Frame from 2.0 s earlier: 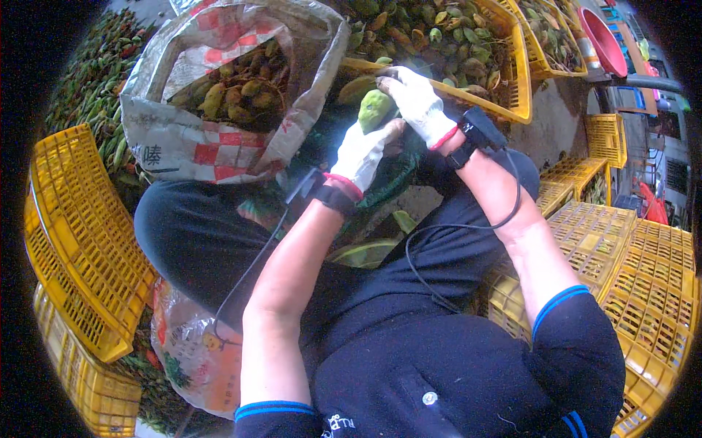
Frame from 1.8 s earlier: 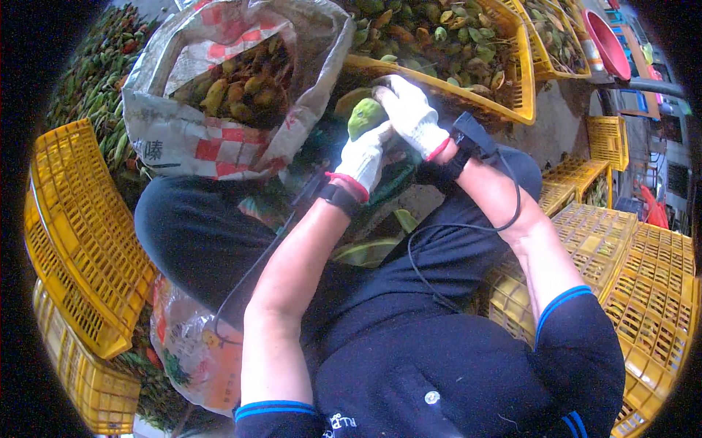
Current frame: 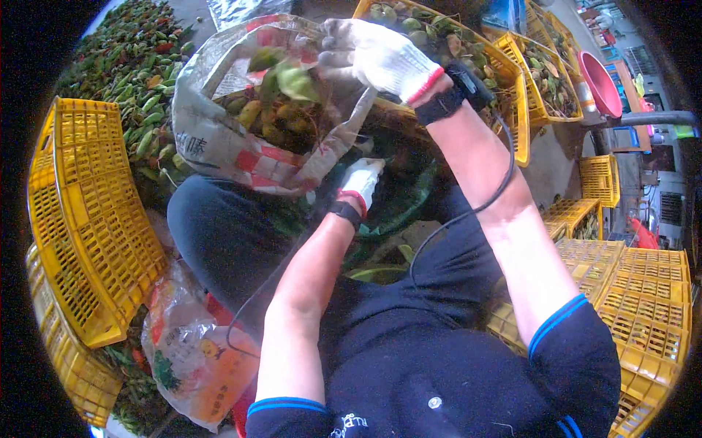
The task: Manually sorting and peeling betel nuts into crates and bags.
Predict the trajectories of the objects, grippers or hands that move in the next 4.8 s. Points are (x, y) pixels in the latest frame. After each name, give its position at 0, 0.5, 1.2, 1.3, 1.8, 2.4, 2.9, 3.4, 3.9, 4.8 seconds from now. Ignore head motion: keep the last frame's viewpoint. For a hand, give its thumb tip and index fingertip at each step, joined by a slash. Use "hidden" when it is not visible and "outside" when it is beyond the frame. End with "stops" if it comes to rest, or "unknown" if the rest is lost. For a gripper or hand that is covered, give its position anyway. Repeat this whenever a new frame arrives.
green pod cluster with stem: hidden hidden (424, 94) (418, 94) (406, 106) (389, 125) (387, 133) (391, 134) (387, 131) (386, 130)
left hand: (376, 162)/(374, 165) (380, 162)/(381, 167) (379, 162)/(377, 160) (390, 160)/(381, 148) (415, 148)/(409, 134) (417, 146)/(401, 139) (411, 147)/(390, 149) (394, 139)/(387, 145) (396, 153)/(383, 130) (386, 133)/(393, 128)
right hand: (337, 53)/(321, 36) (402, 101)/(405, 102) (442, 81)/(425, 75) (445, 82)/(424, 76) (429, 80)/(407, 74) (404, 137)/(393, 118) (399, 142)/(390, 125) (403, 137)/(391, 119) (398, 141)/(389, 119) (403, 133)/(393, 115)

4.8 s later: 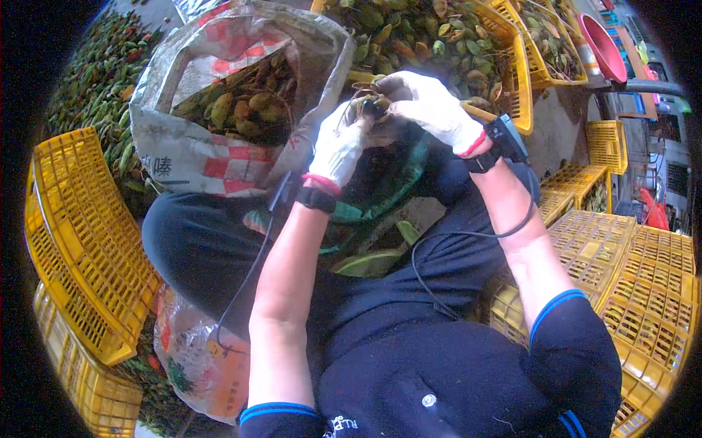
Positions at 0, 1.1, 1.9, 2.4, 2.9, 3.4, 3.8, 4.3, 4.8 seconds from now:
green pod cluster with stem: (372, 105) (362, 113) (371, 113) (303, 60) hidden hidden hidden hidden hidden
orange-brown pod: hidden hidden hidden hidden hidden (400, 69) (370, 89) (376, 92) (371, 97)
left hand: (371, 109)/(380, 102) (357, 120)/(355, 107) (352, 129)/(356, 108) (289, 69)/(282, 54) (244, 93)/(215, 94) (363, 90)/(339, 65) (358, 91)/(357, 84) (370, 107)/(364, 81) (362, 102)/(364, 86)
right hand: (392, 107)/(379, 87) (365, 137)/(369, 108) (375, 123)/(373, 107) (432, 59)/(432, 51) (424, 41)/(424, 40) (411, 60)/(399, 68) (382, 84)/(368, 88) (389, 77)/(381, 84) (382, 101)/(375, 90)

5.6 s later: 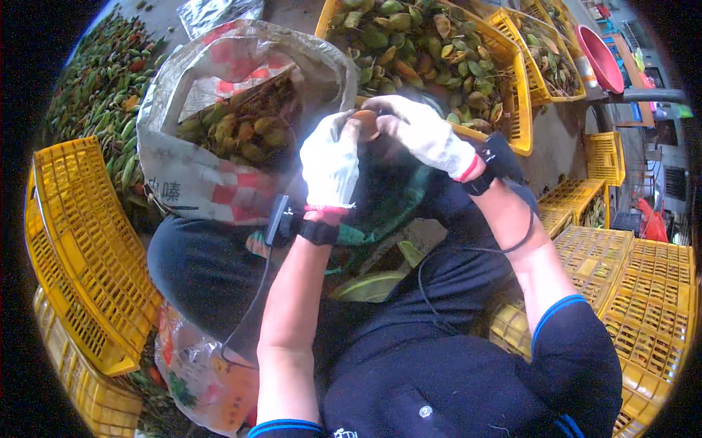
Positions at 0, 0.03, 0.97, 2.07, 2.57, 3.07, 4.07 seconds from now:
small green pod: hidden hidden hidden (398, 81) (385, 140) (367, 150) hidden
left hand: (354, 122)/(354, 116) (353, 121)/(354, 114) (276, 119)/(258, 114) (336, 109)/(337, 92) (383, 142)/(376, 135) (357, 160)/(354, 139) (361, 164)/(364, 137)
right hand: (380, 122)/(371, 105) (385, 118)/(374, 102) (400, 129)/(392, 119) (407, 96)/(400, 77) (393, 155)/(384, 133) (374, 146)/(361, 144) (365, 158)/(360, 149)

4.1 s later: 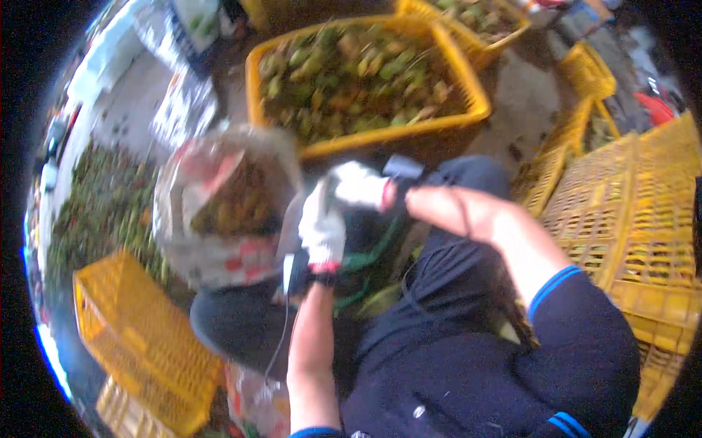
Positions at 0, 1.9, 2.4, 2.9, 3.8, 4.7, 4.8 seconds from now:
green mesh bag: (362, 246) (345, 239) (330, 241) (341, 237) (324, 246) stops
left hand: (328, 207)/(319, 185) (307, 196)/(300, 194) (272, 204)/(263, 201) (322, 238)/(306, 213) (333, 195)/(327, 185) (348, 200)/(338, 191) (351, 205)/(337, 195)
right hand: (332, 199)/(328, 193) (395, 165)/(399, 165) (362, 173)/(367, 173) (373, 161)/(377, 161) (319, 121)/(320, 115) (341, 198)/(336, 180) (344, 200)/(338, 184)

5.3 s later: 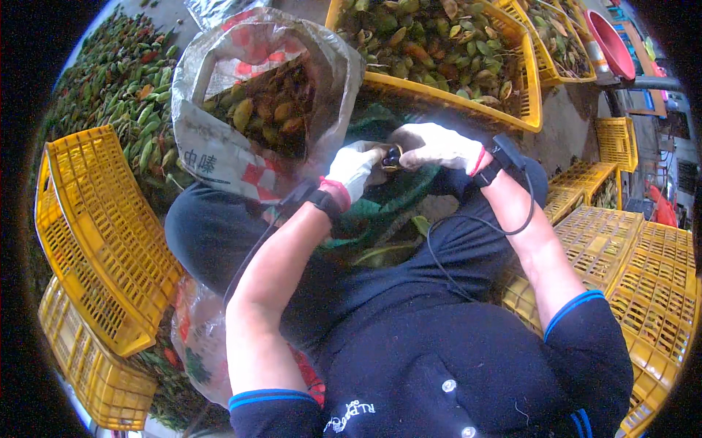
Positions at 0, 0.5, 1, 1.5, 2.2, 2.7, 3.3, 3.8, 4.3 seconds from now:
left hand: (382, 149)/(385, 147) (382, 153)/(382, 154) (392, 149)/(386, 156) (393, 148)/(385, 149) (390, 163)/(387, 163) (378, 173)/(373, 173) (275, 118)/(264, 108) (260, 310)/(261, 299) unknown
right hand: (402, 166)/(389, 142) (390, 170)/(380, 156) (399, 159)/(389, 154) (393, 162)/(384, 142) (384, 168)/(382, 156) (382, 168)/(383, 163) (370, 164)/(378, 163) (395, 131)/(394, 132) (400, 127)/(399, 126)

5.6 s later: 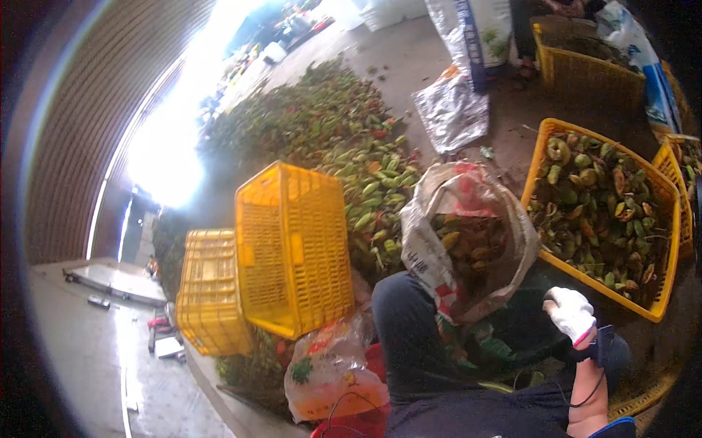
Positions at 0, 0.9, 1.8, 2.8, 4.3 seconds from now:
right hand: (549, 305)/(551, 300) (544, 311)/(550, 307) (542, 313)/(550, 309) (542, 316)/(549, 312) (530, 362)/(529, 359)

